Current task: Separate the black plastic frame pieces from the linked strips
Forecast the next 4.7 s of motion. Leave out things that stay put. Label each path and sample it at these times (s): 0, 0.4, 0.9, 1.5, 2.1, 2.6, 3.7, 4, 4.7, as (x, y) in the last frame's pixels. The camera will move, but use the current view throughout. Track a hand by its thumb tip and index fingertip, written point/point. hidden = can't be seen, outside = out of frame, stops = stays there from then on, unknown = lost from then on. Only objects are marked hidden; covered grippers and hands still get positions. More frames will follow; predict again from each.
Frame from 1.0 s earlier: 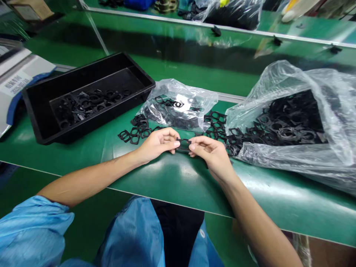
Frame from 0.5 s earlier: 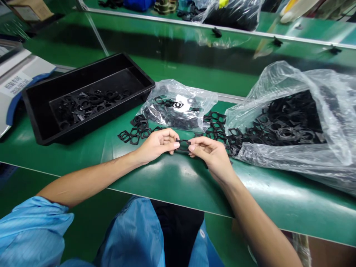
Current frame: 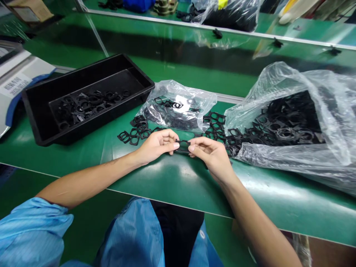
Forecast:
black plastic frame piece: (182, 148) (183, 147) (183, 147) (181, 150) (183, 147) (182, 149) (165, 135) (163, 137) (176, 134)
black plastic frame piece: (185, 148) (185, 147) (185, 147) (185, 150) (186, 147) (201, 142) (195, 145) (193, 146) (202, 139)
left hand: (183, 145)/(177, 142) (183, 145)/(177, 142) (179, 146)/(179, 146) (177, 148)/(179, 149) (179, 147)/(181, 141) (175, 146)/(175, 146) (157, 131)/(160, 127) (162, 138)/(161, 140) (178, 136)/(172, 138)
right hand: (186, 146)/(188, 145) (186, 145)/(188, 144) (188, 145)/(186, 145) (183, 152)/(182, 145) (189, 142)/(188, 143) (202, 133)/(198, 137) (199, 148)/(194, 148) (190, 149)/(189, 144) (206, 128)/(202, 138)

